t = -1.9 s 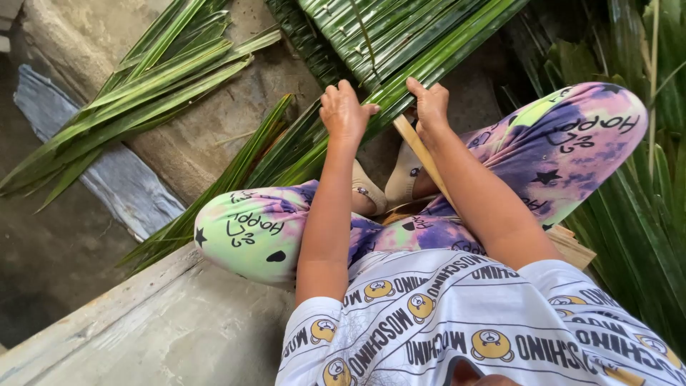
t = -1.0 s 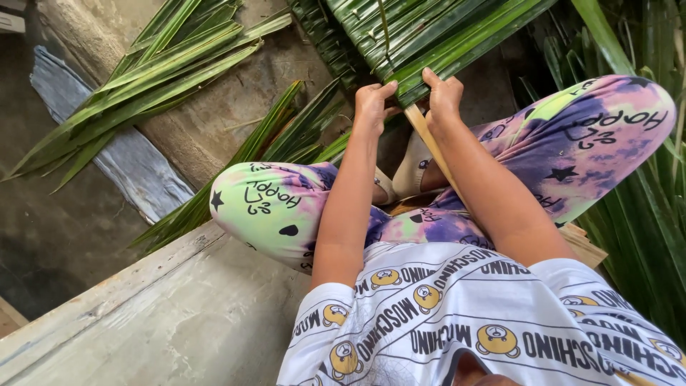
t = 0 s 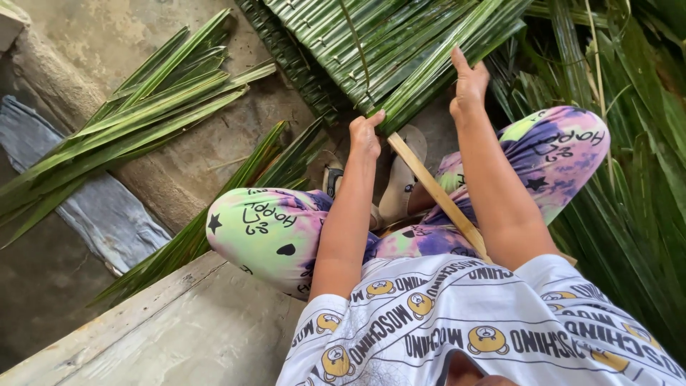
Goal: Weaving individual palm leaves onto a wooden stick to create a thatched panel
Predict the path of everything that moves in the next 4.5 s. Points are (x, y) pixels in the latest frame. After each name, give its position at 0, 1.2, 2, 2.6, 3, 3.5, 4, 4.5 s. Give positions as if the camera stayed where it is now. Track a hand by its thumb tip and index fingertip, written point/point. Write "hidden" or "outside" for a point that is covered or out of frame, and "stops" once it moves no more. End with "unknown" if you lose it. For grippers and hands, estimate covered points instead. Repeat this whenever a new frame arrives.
thatched palm panel on wooden stick: (370, 43) (377, 49) (390, 56) (388, 60) (388, 62) (390, 62) (385, 59) (382, 59)
long green palm leaves: (439, 70) (439, 74) (443, 83) (437, 75) (435, 74) (436, 73) (442, 68) (435, 68)
left hand: (380, 113)/(369, 122) (383, 114)/(381, 114) (371, 111)/(385, 113) (375, 103)/(379, 107) (374, 100)/(373, 107) (376, 99)/(375, 100) (375, 101)/(371, 101) (373, 99)/(370, 99)
right hand: (455, 50)/(458, 49) (441, 57)/(448, 77) (458, 64)/(452, 70) (447, 48)/(451, 62) (450, 45)/(453, 67) (445, 44)/(467, 58) (427, 64)/(424, 80) (403, 71)/(415, 84)

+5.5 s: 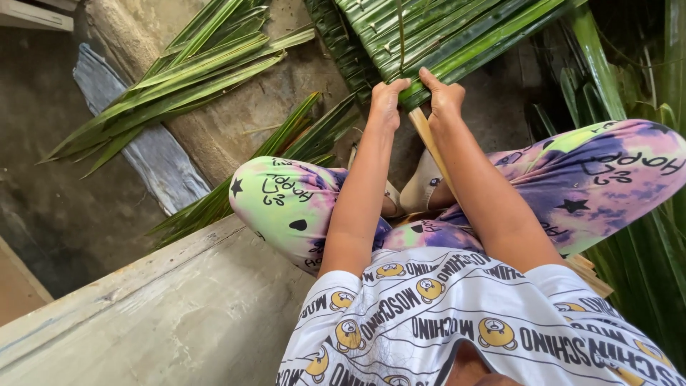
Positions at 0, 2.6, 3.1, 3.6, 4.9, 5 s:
thatched palm panel on wooden stick: (423, 30) (418, 4) (422, 16) (427, 32) stops
thin stitching strip: (401, 32) hidden (357, 8) (402, 57) (404, 40) (404, 40)
right hand: (424, 72)/(430, 80) (413, 64)/(428, 73) (422, 67)/(424, 77) (418, 69)/(420, 71) stops

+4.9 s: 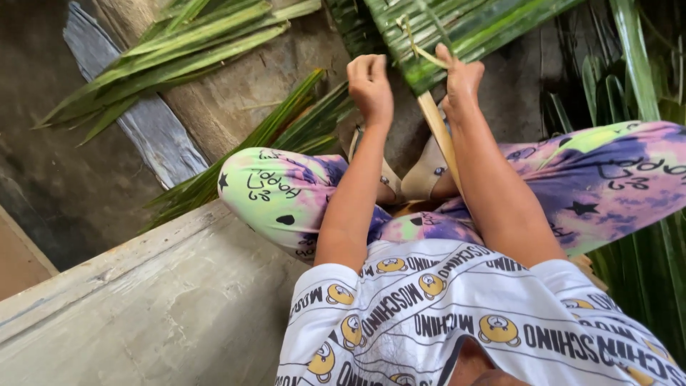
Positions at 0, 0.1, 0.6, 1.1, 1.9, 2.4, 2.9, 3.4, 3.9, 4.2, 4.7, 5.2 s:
thatched palm panel on wooden stick: (445, 16) (448, 12) (451, 19) (445, 15) (447, 17) (450, 19) (449, 17) (489, 4) (462, 4) outside (451, 9) outside
long green palm leaves: (493, 34) (491, 33) (489, 39) (489, 38) (489, 35) (489, 37) (486, 37) (511, 26) (513, 31) (508, 31) (500, 36) (506, 32)
thin stitching strip: (429, 24) (429, 24) (433, 37) (437, 37) (439, 28) (437, 30) (427, 29) (456, 6) (429, 10) (423, 10) (419, 2) (476, 32)
left hand: (380, 60)/(379, 62) (393, 82)/(392, 68) (407, 99)/(412, 92) (414, 99)/(418, 91) (418, 91)/(422, 81) (413, 93)/(420, 80) (418, 74)/(413, 69) (453, 12)/(456, 5) unknown
right hand: (441, 49)/(445, 49) (441, 52)/(443, 52) (444, 51)/(448, 59) (444, 53)/(447, 58) (444, 51)/(445, 59) (443, 50)/(443, 58) (443, 52)/(444, 62) (442, 51)/(444, 60) (445, 56)/(449, 65) (448, 55)/(453, 66) (443, 59)/(444, 59) (445, 51)/(456, 70)

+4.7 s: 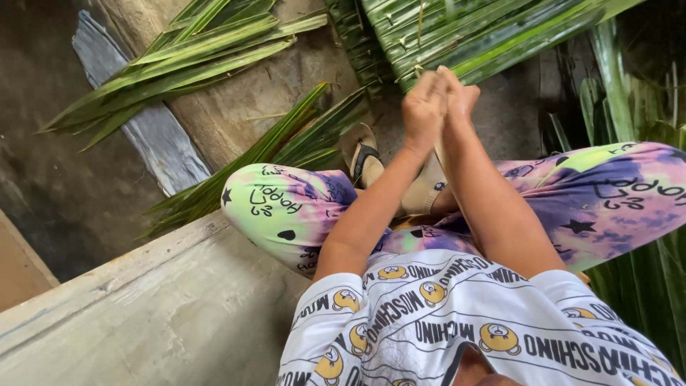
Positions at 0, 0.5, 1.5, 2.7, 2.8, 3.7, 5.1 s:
thatched palm panel on wooden stick: (450, 24) (455, 15) outside outside stops
long green palm leaves: (498, 51) (504, 47) (518, 23) outside stops
thin stitching strip: (421, 21) (477, 53) outside stops
left hand: (448, 86)/(446, 72) (482, 141)/(490, 140) (409, 50)/(409, 48) (341, 118)/(334, 81) (346, 123)/(341, 86) (330, 113)/(321, 76) (325, 115)/(313, 81)
right hand: (442, 72)/(443, 72) (444, 64)/(455, 82) (449, 72)/(446, 85) outside unknown

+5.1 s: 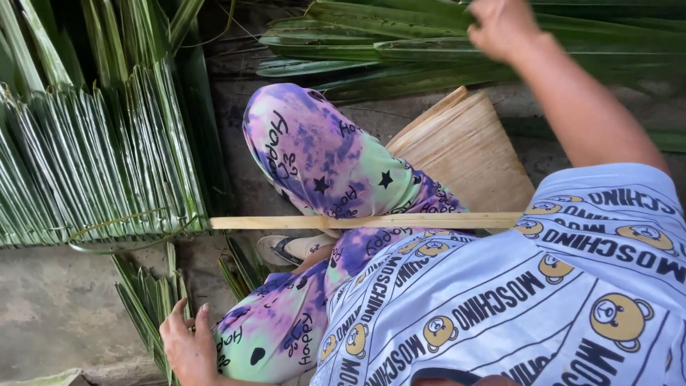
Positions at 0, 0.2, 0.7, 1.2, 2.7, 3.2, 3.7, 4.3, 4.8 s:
long green palm leaves: (461, 49) (461, 49) (506, 33) (498, 39) hidden hidden (54, 346) (61, 307) (56, 302)
left hand: (206, 308)/(183, 303) (203, 308)/(181, 303) (200, 313)/(178, 308) (202, 313)/(179, 308) (209, 316)/(188, 310) (218, 305)/(194, 298) (194, 303)/(179, 301) (217, 219)/(209, 224) (233, 196)/(209, 196)
right hand: (476, 27)/(480, 11) (448, 68)/(435, 28) (438, 32)/(434, 21) (437, 29)/(433, 21) (328, 4)/outside unknown

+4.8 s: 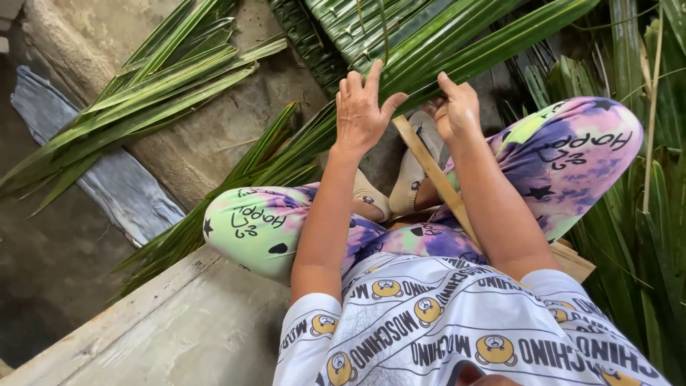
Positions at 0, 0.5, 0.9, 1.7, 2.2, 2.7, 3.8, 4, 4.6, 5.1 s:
long green palm leaves: (413, 80) (415, 77) (411, 77) (396, 100) (394, 101) (396, 99) (393, 94) stops
left hand: (401, 92)/(377, 62) (386, 104)/(372, 91) (381, 103)/(370, 91) (378, 110)/(368, 102) (375, 107)/(369, 101) (376, 105)/(370, 99) (377, 105)/(368, 100) (377, 104)/(368, 99) (377, 103)/(368, 98) (381, 103)/(353, 97)
right hand: (445, 76)/(439, 78) (438, 73)/(435, 73) (430, 75)/(429, 76) (413, 88)/(423, 88) (425, 79)/(433, 78) (419, 81)/(424, 86) (410, 80)/(415, 83) (406, 82)/(412, 89) (402, 83)/(408, 90) (408, 82)/(413, 90)

